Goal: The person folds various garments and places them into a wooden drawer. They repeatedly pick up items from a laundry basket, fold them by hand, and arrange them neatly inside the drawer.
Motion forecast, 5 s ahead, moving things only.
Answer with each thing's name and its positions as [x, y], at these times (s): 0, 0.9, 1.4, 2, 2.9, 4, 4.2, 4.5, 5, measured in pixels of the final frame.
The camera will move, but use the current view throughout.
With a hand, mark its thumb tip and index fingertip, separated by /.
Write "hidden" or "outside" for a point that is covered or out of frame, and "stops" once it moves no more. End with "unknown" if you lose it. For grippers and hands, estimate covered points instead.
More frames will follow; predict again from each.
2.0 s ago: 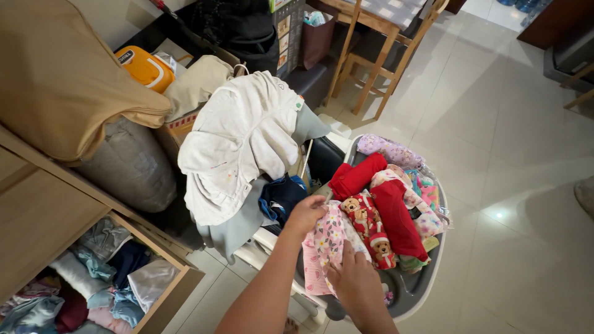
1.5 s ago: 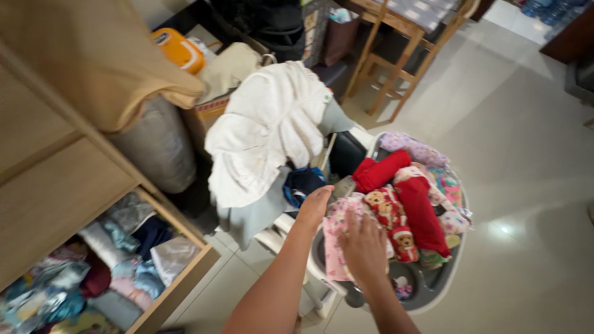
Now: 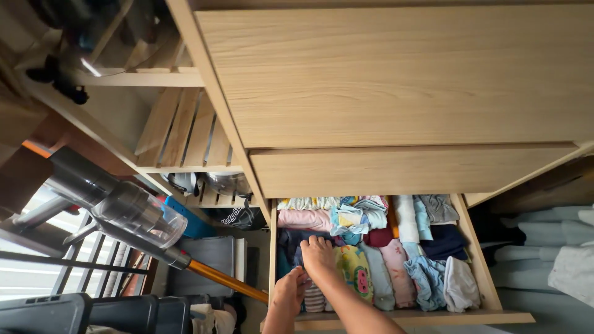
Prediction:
rolled dark navy garment: [297, 245] [447, 249] outside outside hidden hidden outside stops
yellow watermelon-print garment: [355, 272] [355, 272] [355, 272] [354, 272] [352, 272] [457, 294] [552, 327] outside outside
left hand: [299, 268]/[305, 269] [442, 252]/[438, 256] outside outside [334, 259]/[335, 260] [447, 259]/[457, 266] [527, 283]/[533, 293] outside outside
right hand: [305, 248]/[306, 246] [446, 285]/[461, 266] outside outside [363, 268]/[362, 272] [460, 280]/[453, 273] [556, 312]/[543, 293] outside outside

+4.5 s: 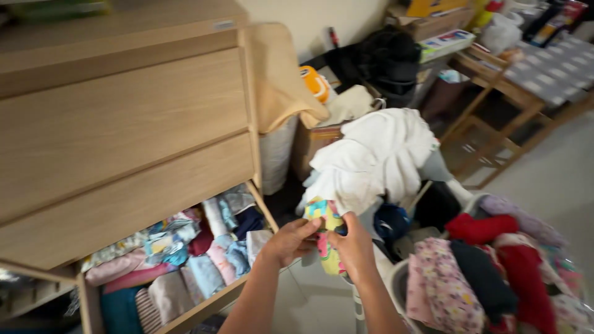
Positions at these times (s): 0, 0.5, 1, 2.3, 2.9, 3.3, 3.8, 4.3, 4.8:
yellow watermelon-print garment: [328, 236] [427, 236] [502, 278] hidden hidden [502, 263] stops
light blue patterned garment: [171, 241] hidden hidden [169, 245] [162, 279] [260, 232] [451, 249] [449, 266] [454, 258]
left hand: [316, 221]/[319, 226] [435, 204]/[435, 201] [462, 225]/[461, 218] [153, 307]/[159, 301] [164, 268]/[172, 264] [266, 224]/[265, 213] [443, 219]/[439, 213] [434, 249]/[434, 240] [305, 217]/[304, 214]
right hand: [329, 235]/[340, 222] [442, 236]/[423, 229] [516, 280]/[524, 274] [176, 241]/[177, 238] [183, 281]/[180, 279] [267, 243]/[274, 230] [459, 259]/[453, 245] [456, 284]/[464, 256] [316, 222]/[316, 212]

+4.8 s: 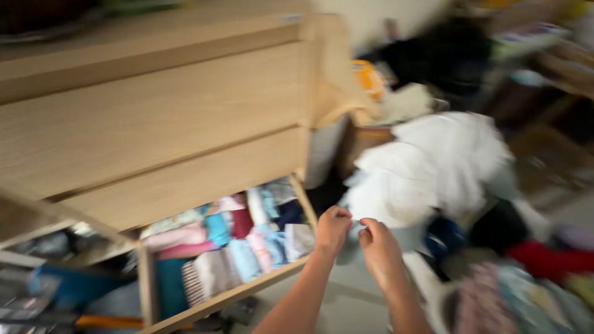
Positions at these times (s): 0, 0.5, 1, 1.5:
dotted garment with rainbow print: [226, 204] [233, 213] [211, 230] [284, 235]
left hand: [349, 221]/[348, 217] [206, 266]/[209, 262] [206, 238]/[222, 244] [288, 222]/[290, 222]
right hand: [363, 229]/[363, 218] [236, 212]/[250, 202] [224, 236]/[228, 239] [300, 236]/[311, 223]

